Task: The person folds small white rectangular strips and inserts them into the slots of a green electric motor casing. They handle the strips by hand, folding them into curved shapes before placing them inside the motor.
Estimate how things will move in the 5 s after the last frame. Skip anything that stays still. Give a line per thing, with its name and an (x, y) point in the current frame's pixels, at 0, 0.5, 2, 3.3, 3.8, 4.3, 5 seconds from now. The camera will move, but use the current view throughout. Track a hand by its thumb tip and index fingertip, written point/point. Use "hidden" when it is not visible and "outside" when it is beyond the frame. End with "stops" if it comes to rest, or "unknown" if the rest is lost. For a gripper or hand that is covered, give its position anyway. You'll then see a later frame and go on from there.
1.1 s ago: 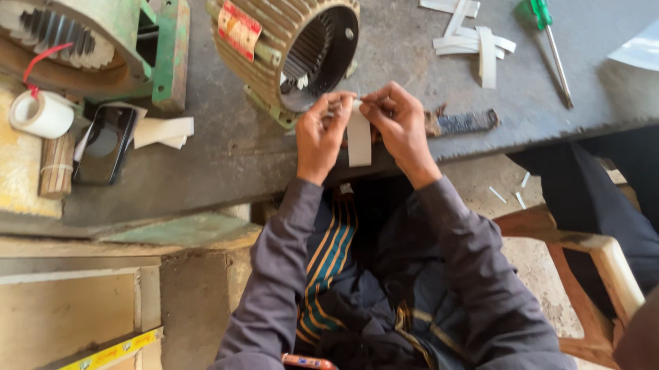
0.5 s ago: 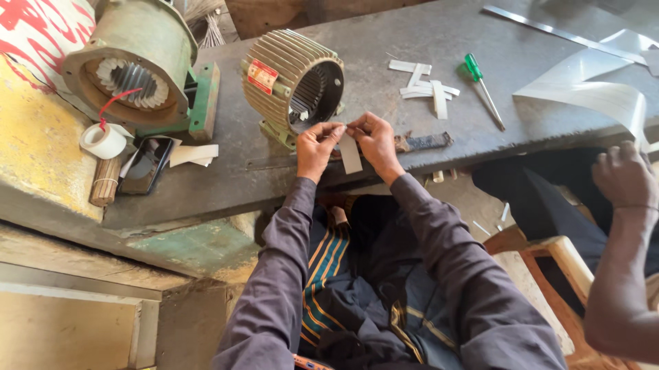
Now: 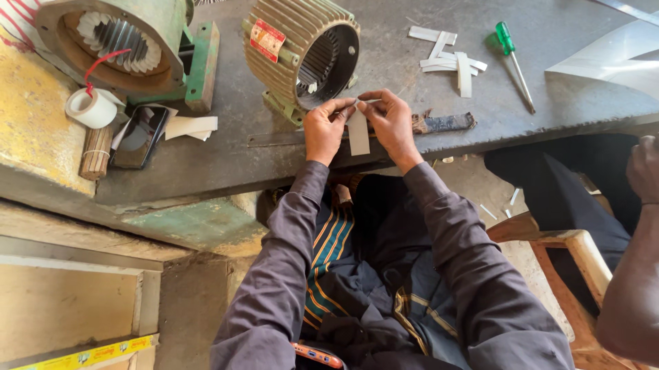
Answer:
white rectangular insulation strip: (358, 131) (360, 130) (361, 129) (384, 209) (361, 172) (375, 188) (371, 183)
left hand: (352, 106)/(352, 98) (354, 105)/(352, 98) (355, 101)/(352, 98) (369, 186)/(379, 182) (339, 171)/(346, 170) (368, 163)/(372, 156) (369, 158)/(368, 151)
right hand: (360, 106)/(362, 100) (364, 105)/(364, 100) (361, 98)/(363, 95) (405, 185)/(399, 186) (384, 200)/(378, 196) (383, 165)/(381, 156) (379, 160)/(377, 151)

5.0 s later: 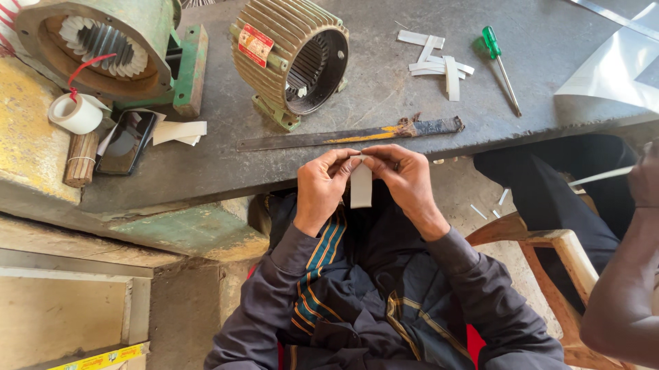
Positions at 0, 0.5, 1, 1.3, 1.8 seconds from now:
white rectangular insulation strip: (360, 184) (353, 189) (347, 191) (339, 194) (342, 194)
left hand: (357, 159)/(357, 152) (351, 163)/(350, 155) (341, 170)/(340, 162) (332, 173)/(331, 166) (334, 176)/(332, 168)
right hand: (368, 160)/(366, 151) (388, 188)/(384, 174) (393, 306)/(388, 247) (418, 171)/(471, 108) (435, 314)/(414, 278)

